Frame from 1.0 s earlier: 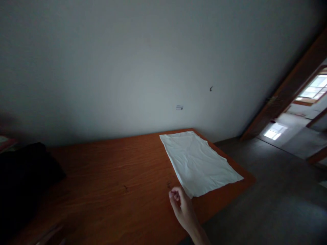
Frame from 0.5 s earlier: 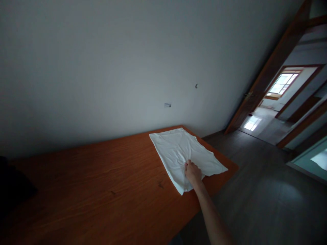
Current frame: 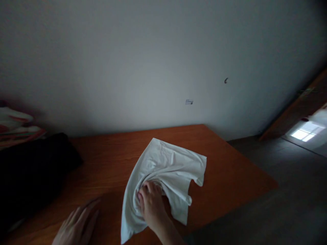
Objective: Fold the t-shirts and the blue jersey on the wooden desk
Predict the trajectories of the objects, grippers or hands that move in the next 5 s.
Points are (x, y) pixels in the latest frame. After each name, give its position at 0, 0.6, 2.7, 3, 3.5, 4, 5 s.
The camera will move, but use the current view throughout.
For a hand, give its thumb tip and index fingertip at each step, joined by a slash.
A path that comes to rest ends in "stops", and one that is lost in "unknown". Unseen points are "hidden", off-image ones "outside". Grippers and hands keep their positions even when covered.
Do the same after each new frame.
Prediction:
white t-shirt with dark graphic print: (161, 180) (138, 192) (132, 196) (132, 196) (132, 195) (132, 195) (136, 195)
left hand: (94, 216)/(99, 205) (165, 187)/(162, 181) unknown
right hand: (140, 196)/(138, 195) (180, 174)/(180, 171) (153, 171)/(154, 165) (153, 170)/(155, 169) (154, 171)/(153, 167) (153, 171)/(153, 170) (160, 164)/(160, 164)

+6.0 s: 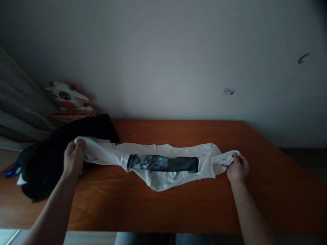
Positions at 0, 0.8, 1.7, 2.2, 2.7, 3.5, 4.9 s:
white t-shirt with dark graphic print: (162, 164) (165, 158) (93, 146) (89, 145) stops
left hand: (85, 139)/(85, 143) (158, 155)/(160, 154) (91, 142)/(80, 134) (152, 153)/(153, 145) (153, 156)/(154, 150) (154, 157)/(154, 150) (109, 143)/(124, 139)
right hand: (236, 152)/(236, 155) (208, 162)/(208, 157) unknown

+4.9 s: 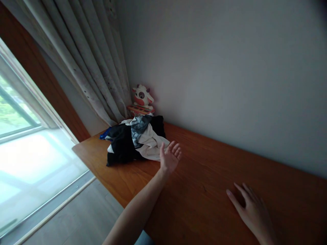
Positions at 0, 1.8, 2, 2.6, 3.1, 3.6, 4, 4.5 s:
white t-shirt with dark graphic print: (147, 137) hidden (251, 184) (224, 176) (222, 179) (219, 179) (218, 178) (209, 182)
left hand: (165, 142)/(176, 143) (179, 152)/(176, 146) (175, 148)/(173, 142) (176, 148)/(175, 146) (210, 185)/(209, 176) (200, 164)/(198, 168) (174, 145)/(173, 147) (198, 175)/(195, 172)

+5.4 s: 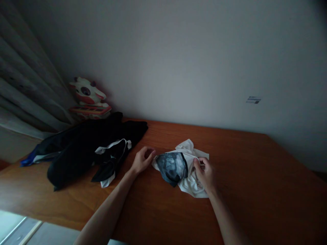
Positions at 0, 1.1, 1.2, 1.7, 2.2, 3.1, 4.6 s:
left hand: (156, 152)/(155, 153) (159, 151)/(158, 154) (157, 151)/(156, 154) (167, 160)/(165, 153) (160, 152)/(161, 150) (171, 166)/(170, 163) (169, 159)/(168, 163)
right hand: (195, 159)/(195, 163) (189, 159)/(187, 161) (192, 159)/(190, 158) (185, 163)/(189, 163) (191, 159)/(194, 157) (184, 163)/(182, 163) (183, 168)/(182, 167)

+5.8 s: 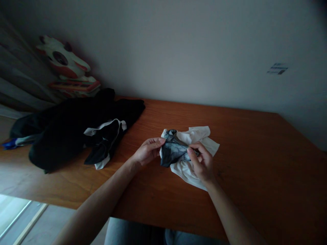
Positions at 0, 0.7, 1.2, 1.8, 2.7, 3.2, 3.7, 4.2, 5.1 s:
white t-shirt with dark graphic print: (184, 154) (184, 155) (186, 157) (183, 155) (170, 154) (175, 158) (176, 157) (175, 158) (175, 165)
right hand: (190, 149)/(188, 151) (189, 149)/(187, 154) (183, 148)/(190, 137) (199, 143)/(202, 137) (189, 150)/(193, 138) (223, 137)/(218, 134) (229, 139)/(234, 136) (225, 140)/(226, 142) (212, 140)/(215, 137)

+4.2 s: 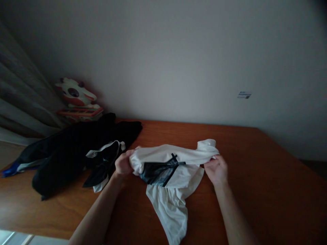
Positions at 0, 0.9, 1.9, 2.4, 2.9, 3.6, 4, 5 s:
white t-shirt with dark graphic print: (171, 176) (170, 182) (167, 181) (166, 178) (165, 180) (168, 182) (176, 180) (177, 179)
right hand: (213, 155)/(215, 157) (201, 156)/(204, 153) (188, 158)/(191, 160) (199, 155)/(205, 154) (191, 161)/(194, 152) (198, 155)/(191, 155) (211, 151)/(216, 149) (206, 155)/(203, 150)

